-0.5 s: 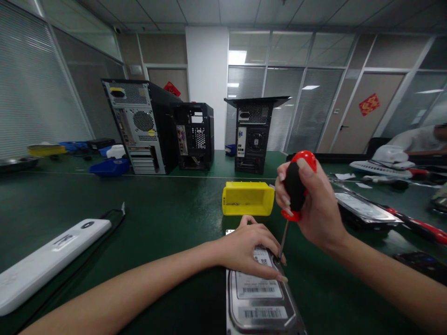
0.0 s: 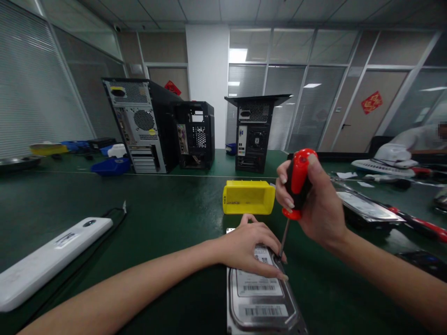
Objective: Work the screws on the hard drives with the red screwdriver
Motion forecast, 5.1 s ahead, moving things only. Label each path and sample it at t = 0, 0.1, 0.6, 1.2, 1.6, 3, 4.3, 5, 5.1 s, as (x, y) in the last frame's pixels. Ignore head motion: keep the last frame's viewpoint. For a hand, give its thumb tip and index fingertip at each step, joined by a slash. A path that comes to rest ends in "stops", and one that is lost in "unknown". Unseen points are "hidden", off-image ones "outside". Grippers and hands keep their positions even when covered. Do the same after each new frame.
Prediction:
right hand: (313, 154)/(295, 167) (309, 155)/(296, 171) (318, 154)/(296, 168) (301, 156)/(295, 175) (311, 156)/(292, 176) (323, 152)/(287, 168) (317, 164)/(298, 166) (313, 163)/(299, 176) (310, 162)/(300, 174)

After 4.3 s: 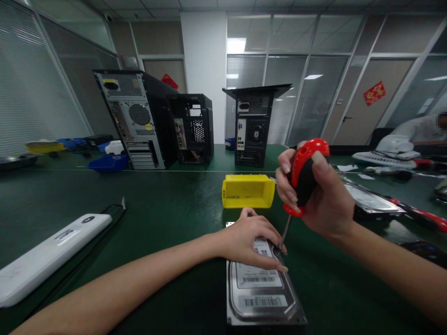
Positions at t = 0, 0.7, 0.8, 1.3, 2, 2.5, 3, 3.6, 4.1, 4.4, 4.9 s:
right hand: (319, 152)/(299, 156) (315, 150)/(300, 166) (312, 150)/(301, 165) (330, 140)/(290, 149) (295, 155)/(297, 149) (295, 148)/(289, 146) (301, 146)/(283, 143) (290, 153)/(300, 149) (309, 147)/(293, 144) (303, 146)/(294, 147) (308, 148)/(280, 138)

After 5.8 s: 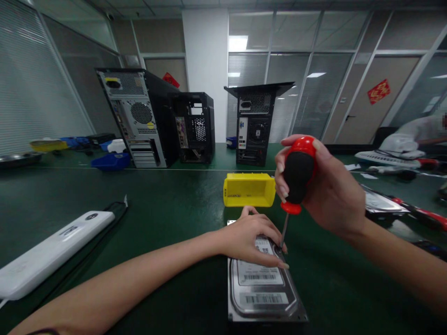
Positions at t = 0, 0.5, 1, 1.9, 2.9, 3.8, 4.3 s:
red and black screwdriver: (295, 191) (300, 192) (295, 188) hidden (299, 189) (303, 190) (305, 191)
right hand: (314, 143)/(287, 146) (316, 143)/(303, 146) (321, 135)/(297, 142) unknown

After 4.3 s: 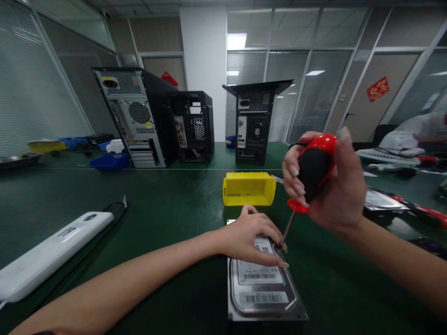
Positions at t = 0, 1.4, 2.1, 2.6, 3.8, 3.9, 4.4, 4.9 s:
red and black screwdriver: (305, 190) (306, 190) (304, 191) (304, 191) (303, 192) (301, 192) (317, 177) (313, 235)
left hand: (285, 270)/(289, 255) (286, 270)/(288, 256) (286, 269)/(288, 256) (285, 270)/(288, 257) (284, 268)/(288, 256) (285, 270)/(288, 256) (282, 269)/(288, 255) (279, 250)/(285, 255)
right hand: (349, 131)/(307, 145) (340, 131)/(311, 146) (335, 132)/(309, 147) (336, 133)/(308, 149) (286, 161)/(298, 150) (282, 164)/(296, 149) (304, 140)/(321, 126) (277, 211)/(278, 207)

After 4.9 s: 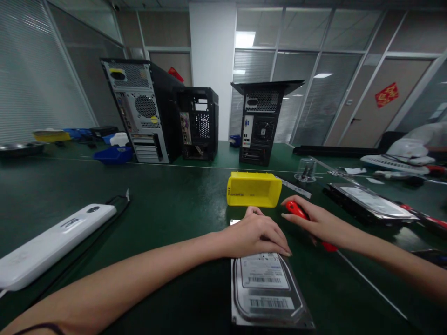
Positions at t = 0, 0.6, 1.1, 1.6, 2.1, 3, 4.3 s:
left hand: (286, 254)/(291, 260) (286, 255)/(291, 260) (287, 248)/(295, 254) (285, 232)/(292, 238) (288, 245)/(292, 249) stops
right hand: (284, 214)/(284, 210) (283, 226)/(280, 219) (286, 222)/(284, 215) (285, 219)/(284, 215) (271, 205)/(270, 204) (260, 205)/(261, 198) (259, 202)/(260, 203)

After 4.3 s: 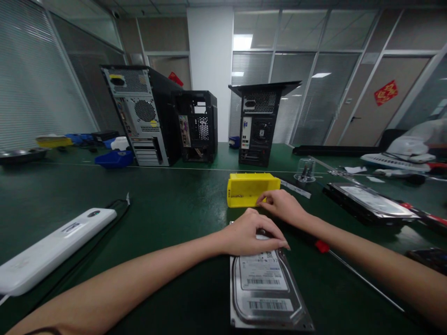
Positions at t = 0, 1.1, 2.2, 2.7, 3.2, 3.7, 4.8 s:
silver hard drive: (265, 274) (266, 274) (265, 273) (261, 254) stops
left hand: (285, 245)/(289, 250) (323, 326)/(313, 280) outside/(317, 302) (299, 306)/(307, 280) (298, 304)/(302, 276) (295, 302)/(303, 277) (292, 300)/(300, 277)
right hand: (259, 203)/(260, 204) (310, 309)/(303, 314) (302, 313)/(306, 322) (296, 287)/(297, 291) (296, 289)/(293, 290) (301, 291)/(289, 289) (316, 318)/(304, 317)

